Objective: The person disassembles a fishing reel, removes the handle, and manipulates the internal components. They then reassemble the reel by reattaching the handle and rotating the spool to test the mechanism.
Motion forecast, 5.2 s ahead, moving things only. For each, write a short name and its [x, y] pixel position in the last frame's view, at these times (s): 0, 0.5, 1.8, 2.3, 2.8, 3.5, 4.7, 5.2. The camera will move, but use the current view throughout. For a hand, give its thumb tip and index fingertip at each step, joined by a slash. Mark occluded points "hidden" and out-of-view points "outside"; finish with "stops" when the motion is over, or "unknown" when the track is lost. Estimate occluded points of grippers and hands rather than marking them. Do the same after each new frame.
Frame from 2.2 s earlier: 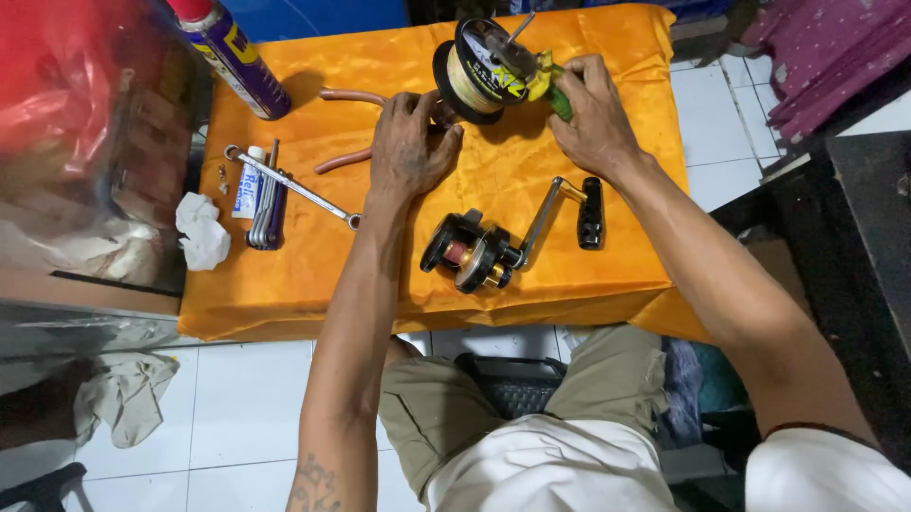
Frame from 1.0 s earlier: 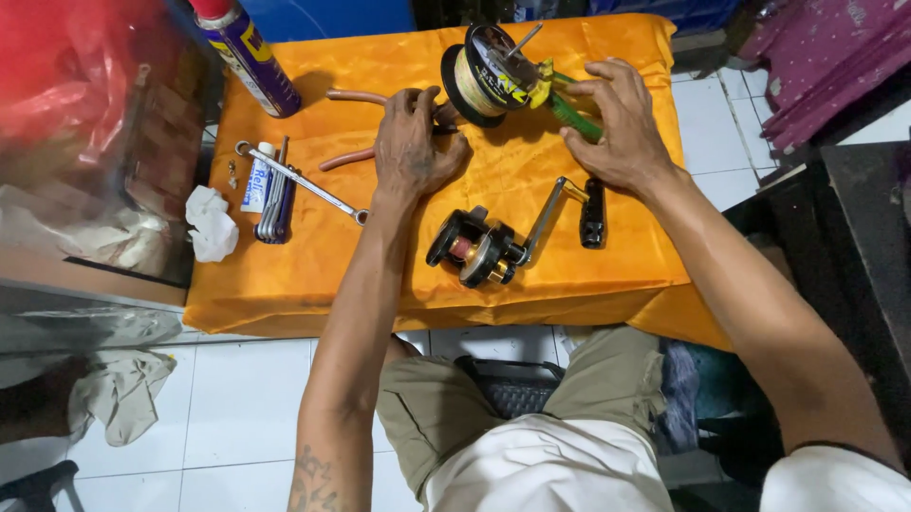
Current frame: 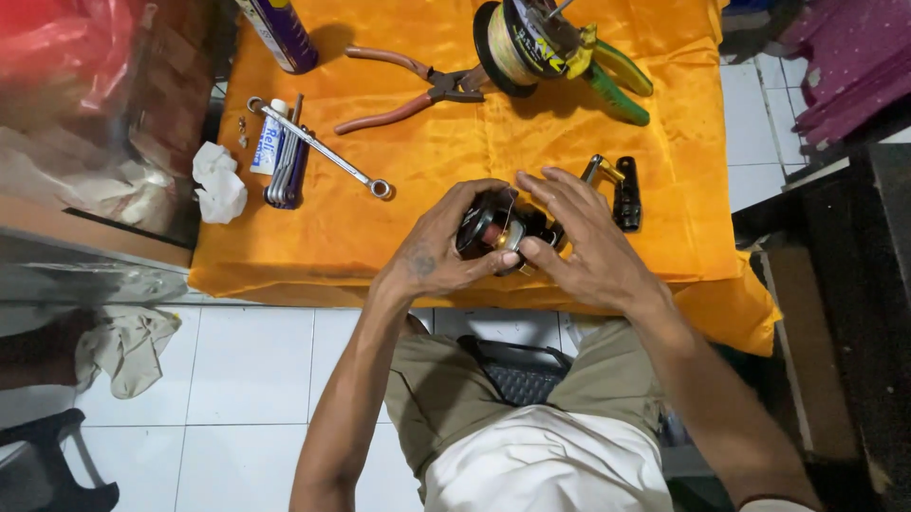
left hand: [517, 258]/[506, 182] [510, 224]/[497, 187] [504, 237]/[494, 181] [499, 242]/[496, 178] [493, 235]/[496, 173] stops
right hand: [521, 246]/[519, 180] [505, 282]/[535, 183] [517, 209]/[518, 199] [524, 188]/[532, 188] [514, 192]/[516, 189] [503, 211]/[504, 198] [491, 313]/[496, 259] [487, 313]/[487, 251]

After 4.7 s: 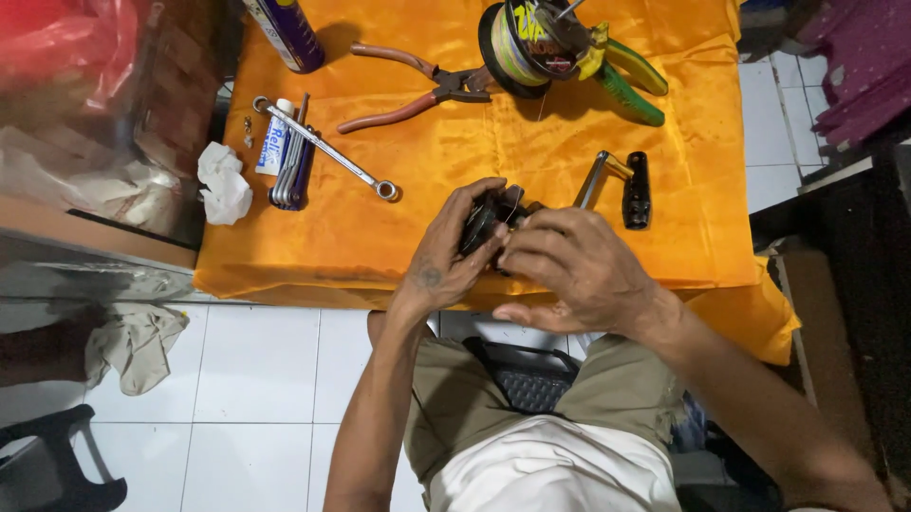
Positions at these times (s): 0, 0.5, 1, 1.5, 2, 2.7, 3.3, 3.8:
green and yellow pliers: [604, 61] [604, 61] [604, 61] [604, 61] [604, 61] [604, 61] [629, 78] [633, 80]
right hand: [500, 320]/[506, 265] [496, 321]/[496, 256] [494, 309]/[502, 242] [495, 297]/[512, 238] [492, 299]/[517, 235] [491, 319]/[503, 263] [596, 145]/[626, 92] [500, 300]/[514, 250]

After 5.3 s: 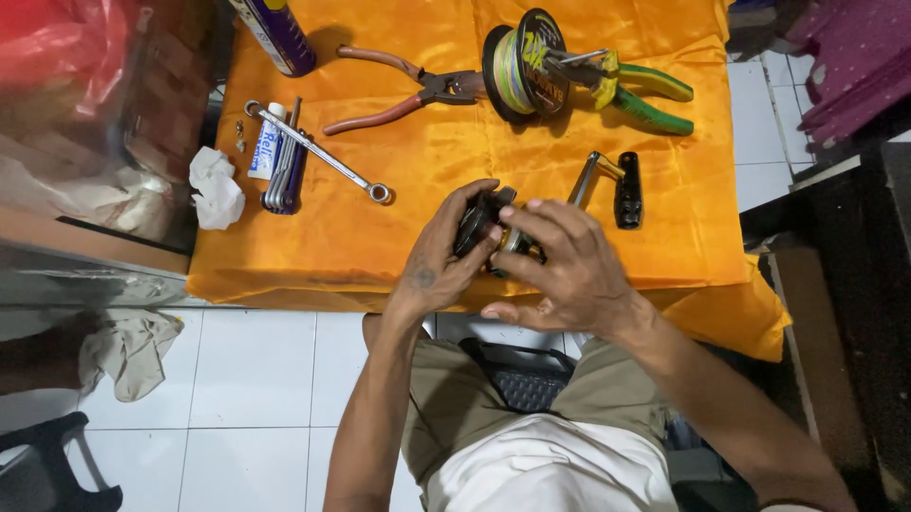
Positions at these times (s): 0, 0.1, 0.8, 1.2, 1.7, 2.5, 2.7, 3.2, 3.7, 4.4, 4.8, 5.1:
right hand: [482, 308]/[496, 260] [488, 287]/[513, 233] [475, 308]/[499, 262] [479, 301]/[502, 246] [490, 275]/[510, 216] [492, 274]/[498, 253] [491, 276]/[514, 229] [490, 274]/[512, 233] [489, 274]/[509, 232] [493, 276]/[497, 263] [493, 272]/[508, 236] [495, 275]/[513, 235]

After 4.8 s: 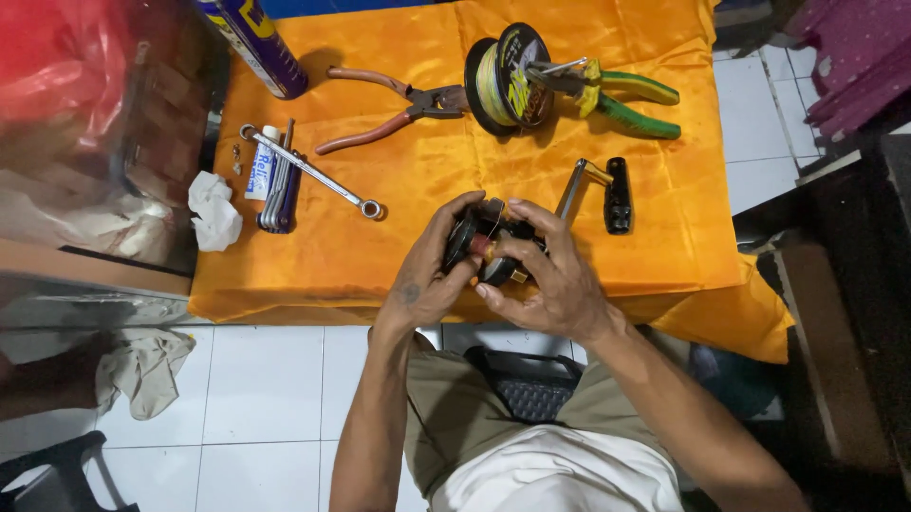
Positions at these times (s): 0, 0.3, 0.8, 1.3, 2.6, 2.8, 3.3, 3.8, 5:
right hand: [480, 286]/[493, 250] [483, 288]/[498, 249] [480, 284]/[504, 238] [484, 287]/[507, 247] [481, 285]/[484, 272] [480, 283]/[509, 246] [484, 280]/[505, 241] [482, 281]/[503, 242] [484, 281]/[492, 266]

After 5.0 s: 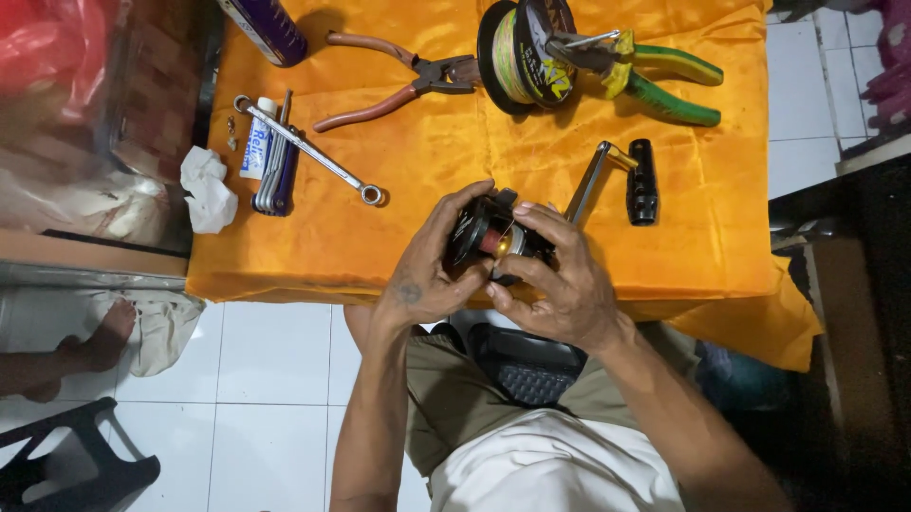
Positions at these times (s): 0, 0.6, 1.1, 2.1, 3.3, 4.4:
right hand: [488, 281]/[498, 266] [488, 286]/[511, 243] [489, 283]/[517, 245] [487, 284]/[513, 240] [490, 281]/[497, 262] [489, 284]/[499, 265]

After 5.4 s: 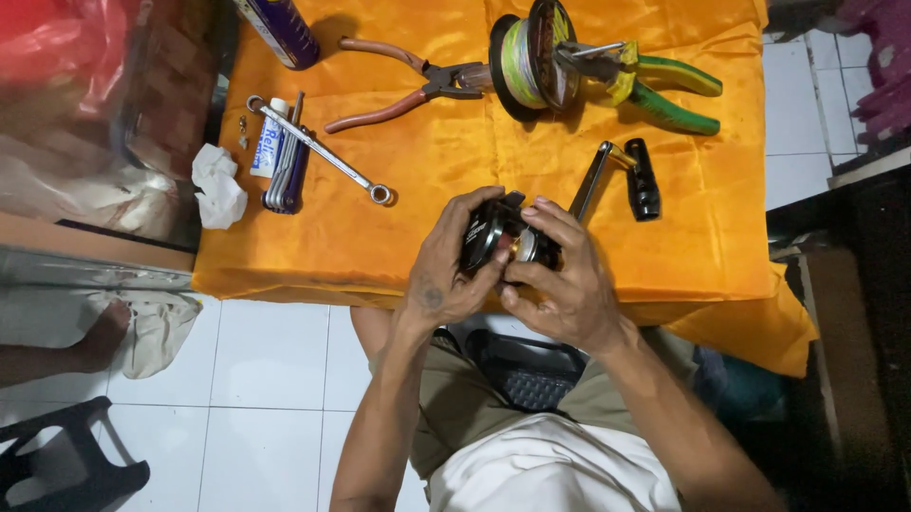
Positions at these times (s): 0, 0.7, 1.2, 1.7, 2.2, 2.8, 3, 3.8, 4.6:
right hand: [499, 285]/[509, 275] [500, 286]/[526, 246] [501, 284]/[509, 271] [501, 284]/[519, 262] [502, 281]/[514, 262] [497, 282]/[506, 269] [499, 280]/[510, 263] [498, 281]/[511, 269] [490, 281]/[524, 206]

